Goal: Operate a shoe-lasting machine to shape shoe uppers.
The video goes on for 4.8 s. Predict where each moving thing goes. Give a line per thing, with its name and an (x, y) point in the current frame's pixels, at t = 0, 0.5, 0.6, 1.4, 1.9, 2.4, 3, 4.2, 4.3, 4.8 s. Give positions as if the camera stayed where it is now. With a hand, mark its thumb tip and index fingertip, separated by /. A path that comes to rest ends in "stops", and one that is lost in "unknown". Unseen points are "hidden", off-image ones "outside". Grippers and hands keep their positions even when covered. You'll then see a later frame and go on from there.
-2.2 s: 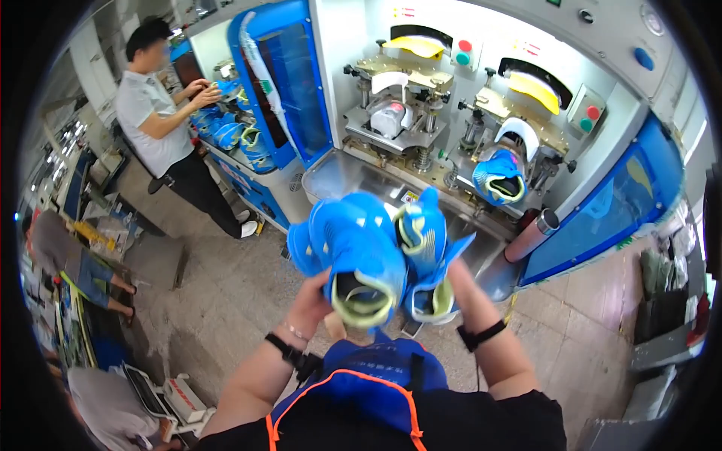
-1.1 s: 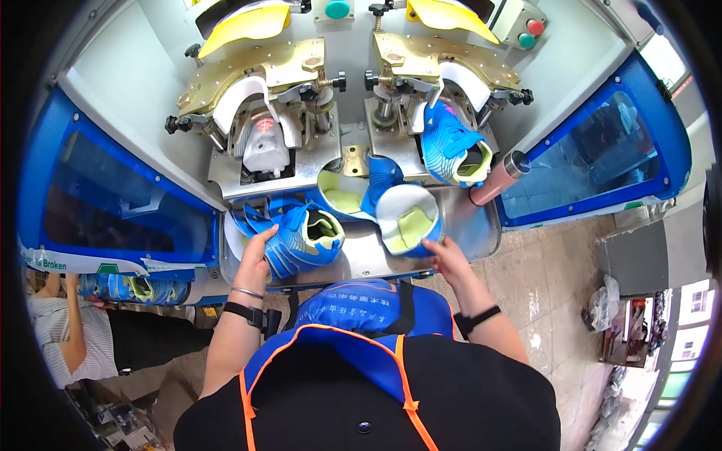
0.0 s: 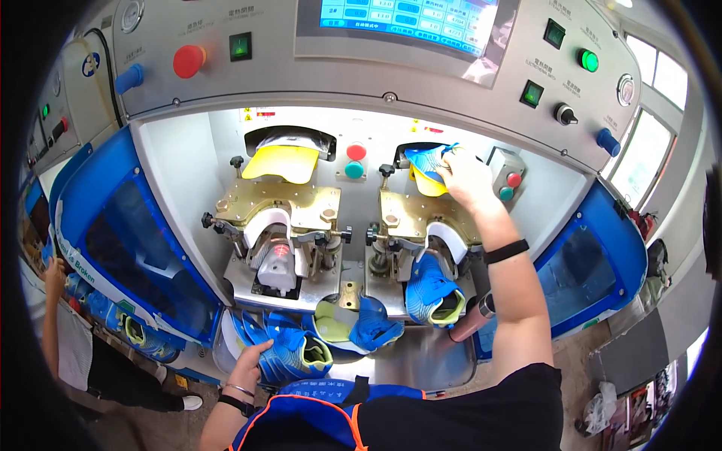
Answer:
blue shoe upper: (298, 354) (296, 356) (298, 357) (273, 304) (284, 145) stops
blue shoe upper: (375, 324) (375, 324) (375, 324) (375, 324) (375, 324) (375, 324) (375, 324) (406, 376) (413, 375) (404, 371)
stack of blue shoe uppers: (253, 335) (256, 330) (260, 331) (263, 352) (268, 352) (269, 350) (276, 348) hidden hidden hidden
left hand: (272, 342)/(277, 342) (271, 339)/(275, 337) (273, 338)/(280, 335) (274, 346)/(279, 341) (278, 348)/(282, 346) (275, 345)/(280, 346) (274, 351)/(273, 343) (401, 365)/(402, 349) (414, 362)/(412, 348) (386, 347)/(393, 331)
right hand: (439, 170)/(445, 159) (486, 191)/(503, 190) (488, 196)/(498, 185) (326, 357)/(316, 344) (279, 156)/(286, 137) (317, 197)/(336, 194) (369, 367)/(373, 370) (420, 409)/(445, 391) (424, 414)/(444, 398) (451, 411)/(454, 384)

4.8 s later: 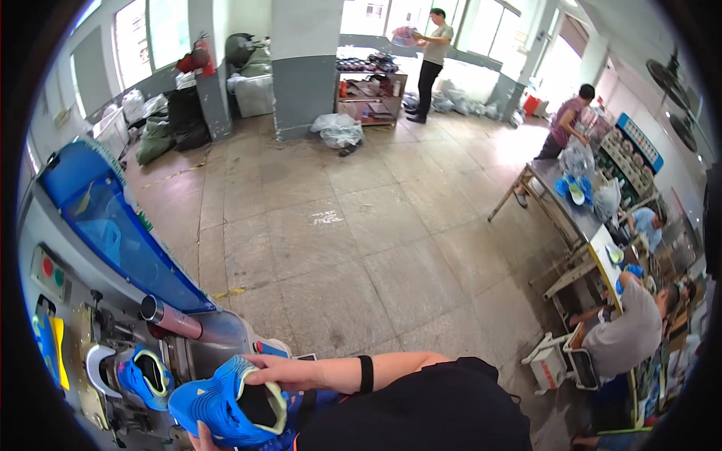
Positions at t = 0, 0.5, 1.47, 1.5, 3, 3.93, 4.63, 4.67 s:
blue shoe upper: (144, 378) (144, 378) (144, 378) (144, 378) (141, 391) (211, 367) (197, 413) (197, 413)
blue shoe upper: (229, 406) (231, 419) (225, 402) (222, 402) outside outside outside outside
left hand: (210, 424)/(195, 414) (218, 431)/(230, 427) (246, 440)/(245, 435) (252, 442)/(244, 432) outside outside outside outside
right hand: (248, 383)/(226, 367) (249, 391)/(230, 377) (229, 384)/(240, 377) (225, 379)/(236, 373) (171, 391)/(163, 378) (255, 369)/(247, 360) (234, 444)/(224, 441) (237, 450)/(225, 446)

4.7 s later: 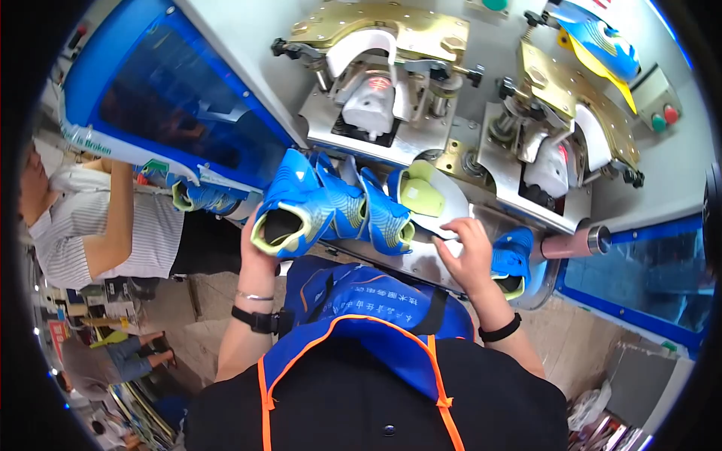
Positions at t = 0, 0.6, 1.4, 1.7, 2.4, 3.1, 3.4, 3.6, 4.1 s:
blue shoe upper: (511, 263) (511, 263) (558, 291) (478, 200) (313, 199) (305, 186) (290, 185) (293, 180) (293, 180)
blue shoe upper: (293, 207) (406, 210) (445, 204) (442, 203) (434, 201) stops
blue shoe upper: (430, 197) (486, 221) (518, 232) hidden hidden hidden hidden hidden hidden
stack of blue shoe uppers: (361, 210) (450, 234) (391, 204) stops
left hand: (259, 203)/(277, 196) (383, 205)/(391, 206) (415, 185)/(400, 171) (419, 249)/(410, 198) (295, 221)/(278, 205) (303, 229)/(300, 216) (298, 215)/(294, 205) (312, 219)/(310, 211) (302, 209)/(302, 207)
right hand: (437, 242)/(446, 230) (445, 267)/(469, 228) (553, 344)/(582, 325) (479, 289)/(486, 278) (383, 215)/(374, 209) outside outside outside outside

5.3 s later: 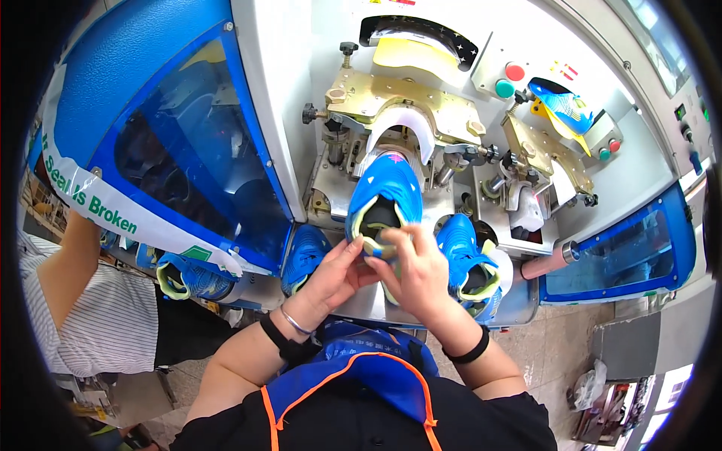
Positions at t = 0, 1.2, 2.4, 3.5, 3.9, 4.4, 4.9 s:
blue shoe upper: (385, 203) (390, 187) (384, 201) stops
blue shoe upper: (466, 257) (466, 257) (466, 257) (445, 67) (425, 40) stops
left hand: (359, 237)/(375, 232) (358, 213)/(373, 221) (347, 233)/(359, 234) (331, 284)/(341, 289) (313, 287)/(323, 292) (378, 291)/(384, 300) (401, 310)/(402, 321)
right hand: (374, 259)/(389, 232) (364, 207)/(376, 177) (448, 180)/(458, 160) (469, 74)/(474, 75) (446, 50)/(467, 48) (475, 117)/(493, 106) (512, 108)/(521, 110)

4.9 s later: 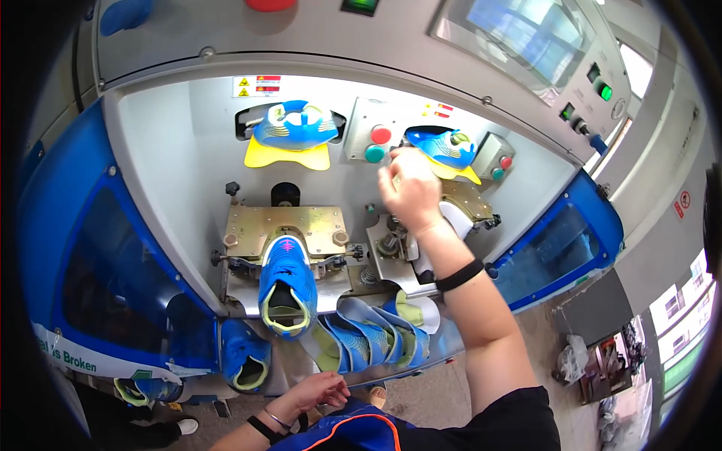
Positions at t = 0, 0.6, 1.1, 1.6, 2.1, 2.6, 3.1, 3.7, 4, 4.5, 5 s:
blue shoe upper: (443, 145) (453, 241) (440, 262) (435, 260) (436, 260) (436, 261) (436, 259) (442, 264) stops
blue shoe upper: (413, 312) (413, 312) (413, 312) (413, 312) (413, 312) (413, 312) (413, 312) (409, 312) (419, 316) (480, 342) (492, 320)
stack of blue shoe uppers: (367, 338) (367, 338) (367, 338) (367, 338) (367, 338) (367, 338) (367, 338) (324, 327) (343, 315) (341, 333) (341, 333)
left hand: (337, 376)/(342, 385) (404, 355)/(411, 356) (438, 278)/(438, 281) (438, 279)/(439, 284) (438, 278)/(441, 284) (435, 281)/(439, 288) (424, 290)/(432, 296) (410, 363)/(420, 342) (397, 357)/(416, 332) (445, 330)/(443, 317) (440, 313)/(436, 314)
right hand: (383, 173)/(393, 171) (454, 287)/(464, 278) (452, 285)/(462, 265) (436, 272)/(437, 261) (437, 272)/(437, 261) (436, 274)/(437, 263) (432, 283)/(433, 267) (411, 343)/(412, 335) (411, 334)/(413, 333) (455, 369)/(467, 366) (472, 381)/(491, 366)

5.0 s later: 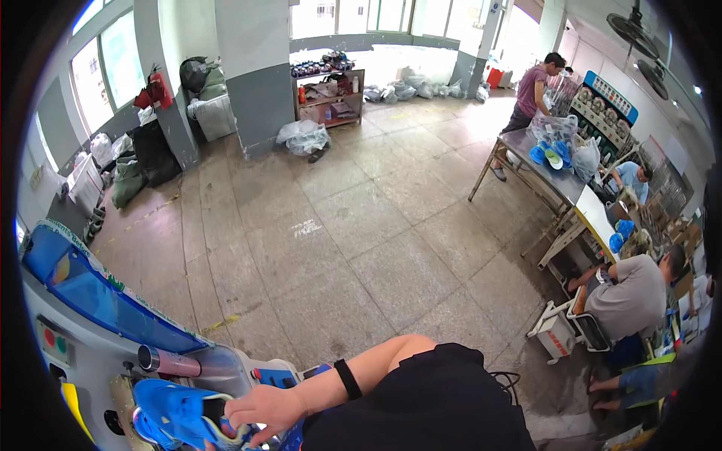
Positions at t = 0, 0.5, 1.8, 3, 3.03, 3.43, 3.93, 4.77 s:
blue shoe upper: (186, 414) (204, 422) hidden hidden hidden hidden hidden hidden
stack of blue shoe uppers: (266, 437) (266, 437) (266, 437) (259, 431) (260, 431) (279, 437) (266, 440) (254, 428)
left hand: (201, 440)/(205, 427) (182, 435)/(186, 422) outside outside outside outside outside outside
right hand: (260, 447)/(238, 429) (272, 435)/(257, 424) unknown

